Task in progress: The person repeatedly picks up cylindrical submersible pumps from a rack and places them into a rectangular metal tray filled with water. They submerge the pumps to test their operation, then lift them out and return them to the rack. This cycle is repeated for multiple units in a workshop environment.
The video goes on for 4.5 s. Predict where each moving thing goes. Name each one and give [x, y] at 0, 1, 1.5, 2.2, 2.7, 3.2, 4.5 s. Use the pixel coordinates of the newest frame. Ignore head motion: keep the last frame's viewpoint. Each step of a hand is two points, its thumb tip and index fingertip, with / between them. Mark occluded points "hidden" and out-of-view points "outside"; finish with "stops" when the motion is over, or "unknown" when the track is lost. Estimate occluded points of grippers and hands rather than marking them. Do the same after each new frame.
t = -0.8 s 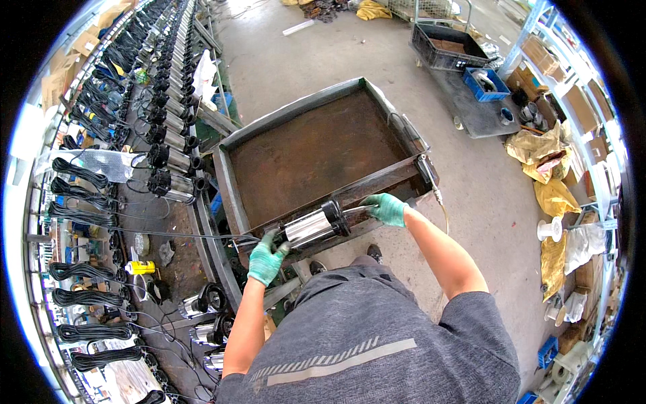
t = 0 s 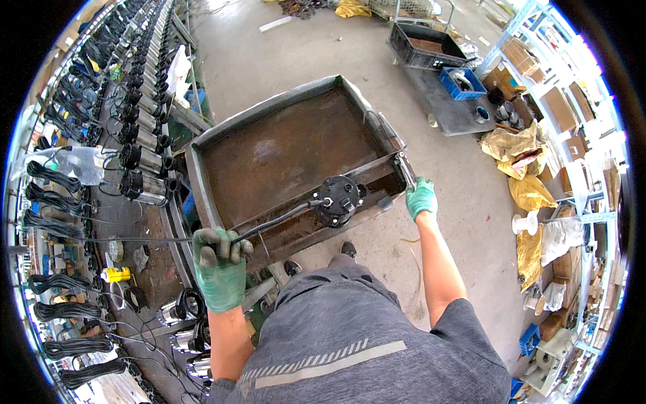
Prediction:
steel and black submersible pump with cable: [337, 201] [283, 229] [325, 208] [287, 222] [166, 272] [166, 278] [166, 286]
left hand: [203, 252]/[216, 237] [167, 261]/[174, 260] [172, 253]/[189, 245] [154, 262]/[163, 260] [111, 300]/[113, 297] [135, 292]/[131, 288] [227, 195]/[225, 208]
right hand: [412, 185]/[417, 178] [320, 207]/[333, 194] [362, 195]/[366, 190] [352, 196]/[336, 190] [182, 251]/[186, 246] [172, 265]/[175, 261] [341, 143]/[349, 149]

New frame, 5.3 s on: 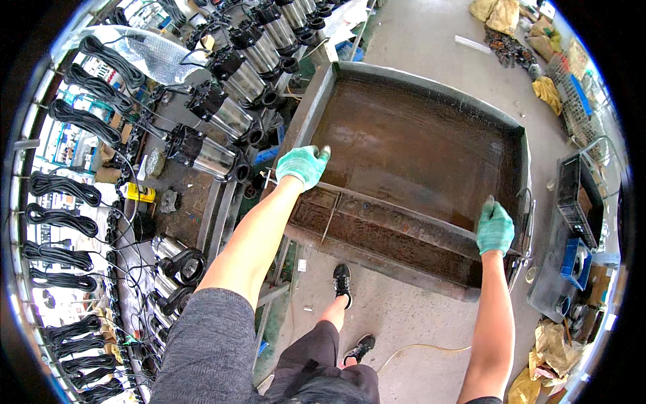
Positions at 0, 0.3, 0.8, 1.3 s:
rusty rectangular metal water tray: [404, 177] [413, 158] [417, 134] [419, 130]
left hand: [328, 148]/[314, 158] [337, 123]/[322, 134] [348, 104]/[336, 115] [351, 109]/[340, 119]
right hand: [490, 198]/[489, 212] [495, 167]/[496, 181] [499, 144]/[501, 157] [497, 146]/[499, 162]

